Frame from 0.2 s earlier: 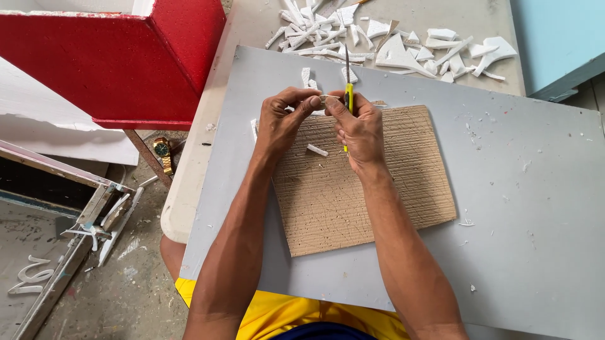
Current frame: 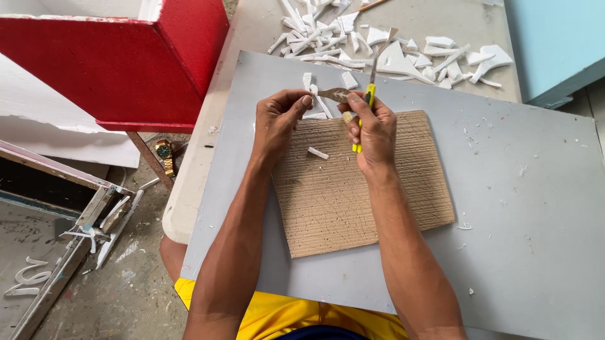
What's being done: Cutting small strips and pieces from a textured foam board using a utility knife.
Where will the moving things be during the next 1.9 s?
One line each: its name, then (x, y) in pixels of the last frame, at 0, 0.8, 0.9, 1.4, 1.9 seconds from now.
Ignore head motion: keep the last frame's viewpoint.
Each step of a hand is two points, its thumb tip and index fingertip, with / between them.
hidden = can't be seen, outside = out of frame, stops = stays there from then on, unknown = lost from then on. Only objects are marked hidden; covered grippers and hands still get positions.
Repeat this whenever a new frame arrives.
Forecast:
yellow utility knife: (369, 98) (349, 108) (350, 108) (361, 107) (352, 111)
small leaf-shaped foam piece: (334, 94) (316, 102) (315, 102) (318, 96) (307, 82)
left hand: (313, 96)/(312, 93) (303, 94)/(310, 97) (300, 92)/(310, 99) (304, 92)/(308, 89) (294, 87)/(294, 79)
right hand: (353, 97)/(350, 96) (329, 108)/(330, 107) (332, 108)/(330, 107) (344, 104)/(337, 105) (336, 108)/(330, 113)

